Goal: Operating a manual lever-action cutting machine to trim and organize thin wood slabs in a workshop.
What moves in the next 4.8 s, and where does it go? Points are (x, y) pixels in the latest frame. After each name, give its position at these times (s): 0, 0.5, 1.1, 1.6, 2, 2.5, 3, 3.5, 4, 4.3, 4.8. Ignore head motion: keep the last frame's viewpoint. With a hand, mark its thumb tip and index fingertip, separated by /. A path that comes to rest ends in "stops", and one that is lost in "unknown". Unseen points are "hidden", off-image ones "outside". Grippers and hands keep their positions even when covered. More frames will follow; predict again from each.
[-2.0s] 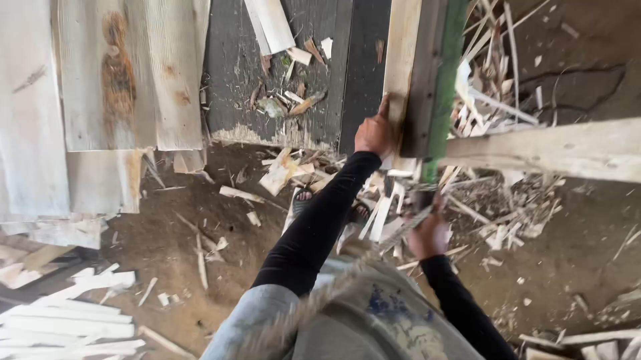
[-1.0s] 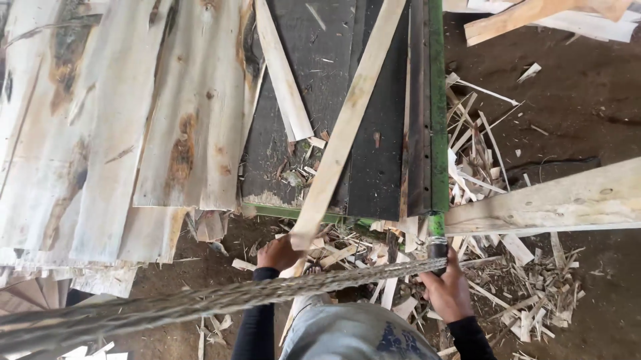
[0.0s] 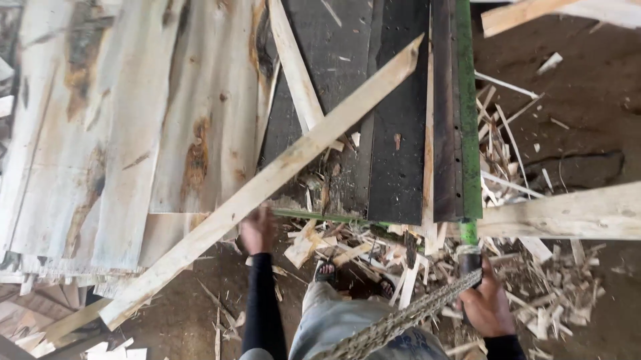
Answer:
green cutter lever with steel blade: (457, 125) (459, 127) (456, 145) (462, 136) (432, 146) (448, 130) (460, 129) stops
long narrow straight wood strip: (275, 175) (257, 188) (220, 148) (235, 149) (224, 152) (200, 130) (232, 118) stops
wood slab with dark knot: hidden hidden hidden hidden hidden hidden hidden hidden (507, 163) (558, 126) (389, 112)
left hand: (265, 206)/(265, 211) (240, 198)/(242, 193) (229, 142)/(215, 149) (269, 151)/(261, 149) (270, 152)/(263, 150) (235, 147)/(219, 136) (286, 171)/(270, 154) (314, 224)/(304, 208) (330, 224)/(321, 207) (342, 217)/(333, 196) (363, 148)/(371, 137)
right hand: (459, 282)/(463, 259) (452, 279)/(464, 257) (451, 282)/(471, 260) (467, 283)/(478, 270) (430, 274)/(443, 264) (442, 274)/(459, 264) (474, 266)/(458, 244) (442, 222)/(447, 226) (514, 228)/(509, 226) (570, 213)/(573, 202) (377, 198)/(380, 171)

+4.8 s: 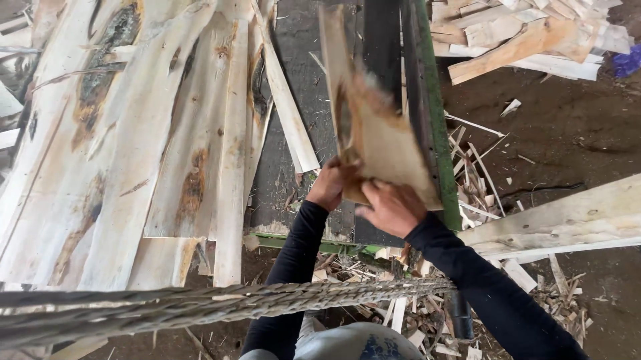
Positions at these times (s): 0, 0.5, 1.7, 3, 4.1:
green cutter lever with steel blade: (433, 135) (433, 135) (432, 148) (422, 139) (423, 141)
wood slab with dark knot: (373, 130) (357, 148) (376, 162) (385, 138) (386, 140)
left hand: (352, 161)/(359, 154) (352, 233)/(343, 201) (357, 263)/(348, 266) (377, 186)/(366, 163) (378, 172)/(369, 152)
right hand: (366, 204)/(368, 180) (468, 250)/(463, 236) (438, 290)/(444, 267) (432, 282)/(438, 262) (442, 275)/(450, 242)

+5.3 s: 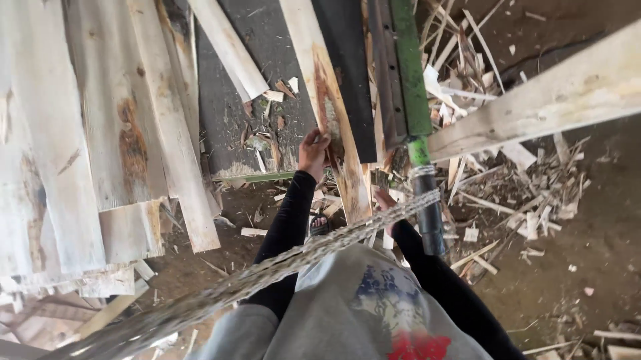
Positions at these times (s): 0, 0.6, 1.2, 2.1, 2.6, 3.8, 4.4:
green cutter lever with steel blade: (403, 70) (403, 70) (403, 70) (403, 70) (403, 70) (367, 48) (379, 61)
wood slab with dark knot: (322, 85) (300, 84) (264, 87) (192, 99) (167, 106) (270, 115) (286, 106)
wide jagged wood slab with orange edge: hidden (381, 193) (469, 88) (231, 43) stops
left hand: (327, 136)/(323, 129) (322, 148)/(319, 150) (298, 155)/(304, 158) (207, 152)/(212, 149) (272, 150)/(271, 146) (255, 120)/(257, 115) (291, 104)/(294, 103)
right hand: (379, 199)/(377, 189) (393, 215)/(393, 206) (484, 195)/(489, 187) (346, 122)/(342, 96) (447, 191)/(402, 187) (418, 190)/(396, 163) (393, 201)/(404, 181)

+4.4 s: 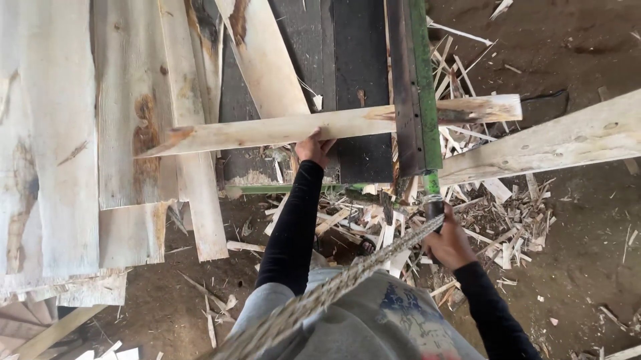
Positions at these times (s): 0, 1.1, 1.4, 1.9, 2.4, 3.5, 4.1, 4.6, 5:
green cutter lever with steel blade: (418, 95) (422, 86) (420, 91) (430, 83) (409, 75) (407, 57) (415, 70) (412, 71) (416, 77)
wood slab with dark knot: (311, 127) (331, 129) (299, 135) (299, 112) (289, 130) (148, 116) stops
wide jagged wood slab with orange edge: (265, 60) (265, 60) (265, 60) (265, 60) (265, 60) (265, 60) (264, 58) (286, 128) (271, 126)
left hand: (317, 126)/(318, 125) (299, 158)/(297, 142) (275, 136)/(274, 132) (280, 100)/(282, 100) (269, 141)/(270, 141) (212, 153)/(191, 140) (270, 127)/(265, 122) (260, 190)/(261, 185) (263, 193)/(261, 192)
right hand: (423, 227)/(432, 208) (432, 231)/(439, 212) (434, 234)/(438, 211) (443, 230)/(453, 213) (421, 224)/(436, 212) (418, 224)/(432, 221) (429, 236)/(435, 224) (424, 229)/(430, 220) (424, 235)/(428, 220)

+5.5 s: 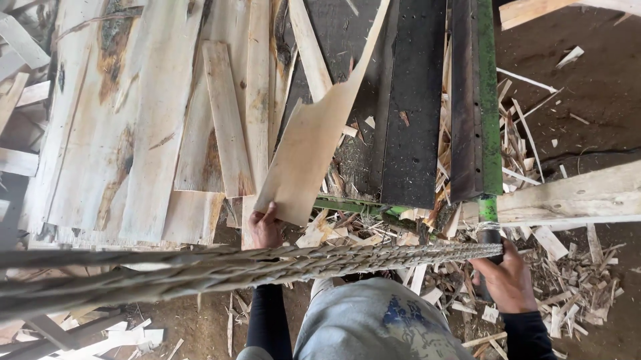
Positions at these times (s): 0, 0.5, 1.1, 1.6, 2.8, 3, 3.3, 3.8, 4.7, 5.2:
green cutter lever with steel blade: (477, 105) (479, 113) (465, 119) (462, 123) (475, 112) (474, 110) (471, 108) (458, 116) (468, 115) (450, 123)
wide jagged wood slab with orange edge: (306, 150) (304, 173) (368, 133) (364, 123) (398, 113) (410, 127) (418, 125) (421, 112) (425, 106) (420, 113)
left hand: (270, 204)/(272, 204) (245, 214)/(248, 209) (304, 128)/(299, 125) (309, 104)/(308, 96) (351, 135)/(365, 135) (390, 149)/(387, 138) (404, 155)/(397, 127) (406, 136)/(407, 117) (409, 131)/(409, 117) (409, 133)/(409, 124)
right hand: (472, 263)/(478, 249) (479, 263)/(481, 254) (459, 252)/(464, 240) (459, 242)/(464, 239) (472, 253)/(478, 242) (474, 252)/(480, 232) (471, 250)/(485, 218) (447, 245)/(471, 218) (469, 248)/(490, 217) (442, 256)/(459, 232)

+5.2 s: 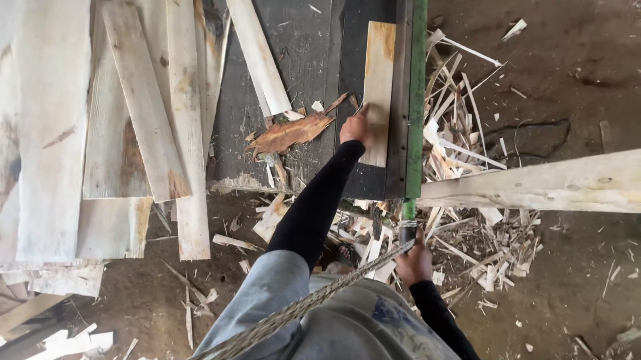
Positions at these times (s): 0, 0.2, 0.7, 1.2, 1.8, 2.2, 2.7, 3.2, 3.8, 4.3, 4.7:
green cutter lever with steel blade: (409, 110) (409, 108) (418, 90) (414, 85) (415, 82) (419, 81) (419, 80) (420, 87) (425, 91) (415, 108) (428, 116)
wide jagged wood slab with orange edge: (379, 93) (360, 110) (320, 143) (180, 99) (140, 133) stops
tapered pale wood strip: (259, 54) (259, 54) (259, 54) (259, 54) (238, 17) (242, 10) (245, 40) (297, 129) (289, 165) (358, 131) (365, 125)
left hand: (367, 117)/(367, 107) (353, 146)/(341, 128) (294, 190)/(286, 172) (182, 183)/(156, 170) (287, 100)/(263, 84) (284, 91)/(265, 79) (244, 120)/(241, 99) (264, 230)/(263, 211) (226, 244)/(228, 224) (241, 127)/(251, 130) (239, 103)/(247, 106)
right hand: (400, 250)/(416, 225) (404, 253)/(418, 230) (408, 252)/(422, 236) (411, 249)/(421, 230) (411, 248)/(427, 226) (412, 245)/(435, 222) (407, 246)/(427, 226) (412, 252)/(430, 233) (430, 262)/(440, 239) (410, 254)/(420, 240) (428, 260)/(434, 246)

